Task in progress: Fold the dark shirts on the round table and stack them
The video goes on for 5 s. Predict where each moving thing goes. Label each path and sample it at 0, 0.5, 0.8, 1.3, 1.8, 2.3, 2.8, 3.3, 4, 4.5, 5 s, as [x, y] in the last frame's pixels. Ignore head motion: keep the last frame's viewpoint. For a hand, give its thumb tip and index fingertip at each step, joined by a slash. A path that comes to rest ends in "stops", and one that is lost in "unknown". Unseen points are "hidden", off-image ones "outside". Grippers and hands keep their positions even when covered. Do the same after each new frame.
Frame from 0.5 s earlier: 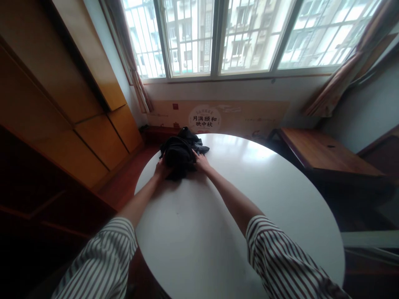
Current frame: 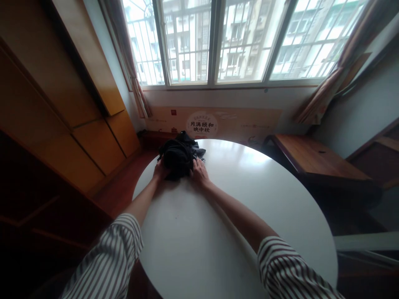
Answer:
black polo shirt: hidden hidden hidden hidden hidden hidden hidden hidden hidden [176, 139] [233, 125]
left hand: [174, 166]/[166, 154] [182, 172]/[179, 160] [208, 201]/[214, 190] [207, 212]/[208, 185] unknown
right hand: [190, 171]/[194, 160] [231, 203]/[229, 207] [238, 194]/[235, 198] [226, 217]/[225, 188] [226, 216]/[227, 187] [225, 216]/[226, 187] [226, 217]/[226, 188] [225, 217]/[226, 187] [233, 198]/[237, 207] [234, 198]/[241, 207] [247, 185]/[233, 189]

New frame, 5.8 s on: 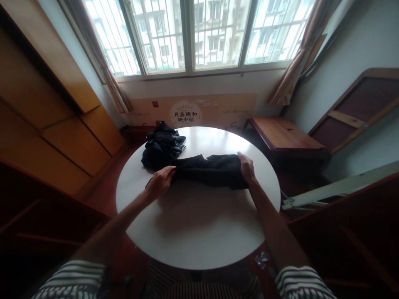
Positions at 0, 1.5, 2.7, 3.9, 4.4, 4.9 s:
black polo shirt: [207, 171] [186, 186] [198, 167] [203, 194] [205, 191] [204, 199]
left hand: [175, 172]/[179, 170] [156, 148]/[162, 139] [198, 204]/[201, 193] [206, 182]/[207, 171] [193, 140]/[192, 139] [202, 154]/[202, 152]
right hand: [232, 154]/[233, 157] [214, 168]/[214, 171] [234, 174]/[234, 174] [259, 152]/[258, 147] [234, 145]/[237, 144] [244, 160]/[245, 158]

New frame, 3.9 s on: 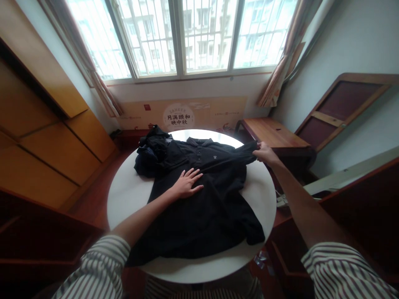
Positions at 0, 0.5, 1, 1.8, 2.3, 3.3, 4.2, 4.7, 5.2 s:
black polo shirt: [199, 199] [201, 196] [201, 204] [207, 187] [207, 183] [210, 195] [206, 196] [208, 199] [209, 193]
left hand: [202, 187]/[203, 175] [187, 144]/[187, 142] [197, 158]/[197, 155] [202, 162]/[207, 159] [174, 229]/[186, 224] [165, 247]/[170, 242] [165, 140]/[164, 132] [188, 147]/[190, 143] [183, 143]/[181, 140]
right hand: [253, 154]/[252, 149] [228, 148]/[231, 147] [239, 162]/[239, 160] [223, 159]/[221, 155] [258, 233]/[245, 226] unknown

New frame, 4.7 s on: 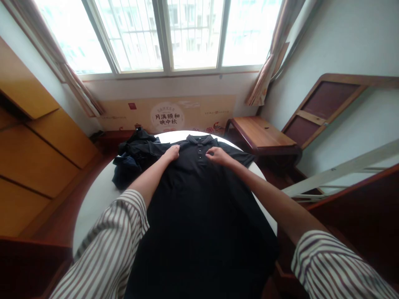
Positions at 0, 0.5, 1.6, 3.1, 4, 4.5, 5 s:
black polo shirt: [201, 208] [202, 200] [203, 191] [200, 202] [199, 198] stops
left hand: [177, 151]/[180, 147] [172, 146]/[169, 142] [183, 216]/[190, 202] [136, 245]/[139, 247] [143, 143]/[142, 142] [146, 143]/[144, 144] [137, 142]/[136, 144]
right hand: [205, 156]/[205, 156] [207, 139]/[213, 141] [228, 149]/[238, 146] unknown

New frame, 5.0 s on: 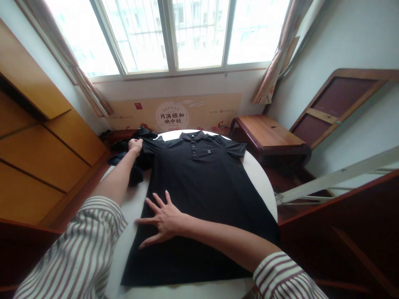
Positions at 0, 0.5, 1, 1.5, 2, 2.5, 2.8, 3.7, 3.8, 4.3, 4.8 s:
left hand: [142, 141]/[141, 142] [173, 145]/[174, 140] [186, 165]/[184, 157] [186, 166]/[184, 157] [186, 166]/[184, 157] [187, 166]/[184, 157] [183, 156]/[182, 156] [165, 136]/[163, 137] [167, 137]/[162, 138] [163, 140]/[157, 140] [168, 140]/[167, 141]
right hand: [143, 249]/[136, 220] [139, 244]/[135, 218] [219, 138]/[216, 137] [223, 141]/[226, 139] [245, 143]/[246, 145] [220, 157]/[221, 149] [199, 165]/[200, 158] unknown

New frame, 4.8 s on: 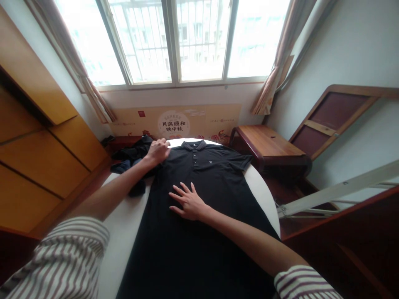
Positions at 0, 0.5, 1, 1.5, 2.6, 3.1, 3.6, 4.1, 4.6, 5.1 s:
black polo shirt: [198, 209] [198, 209] [198, 209] [199, 216] [198, 218] [198, 216] stops
left hand: [170, 150]/[168, 150] outside/[170, 282] [132, 293]/[153, 288] outside outside [188, 177]/[187, 174] [178, 194]/[180, 180] outside/[167, 260] outside outside
right hand: [170, 210]/[169, 194] [231, 291]/[220, 255] [264, 285]/[243, 277] outside [199, 194]/[197, 184] [207, 169]/[206, 163] [218, 212]/[209, 194] [205, 253]/[191, 224] [182, 184]/[179, 177] [171, 196]/[168, 186]

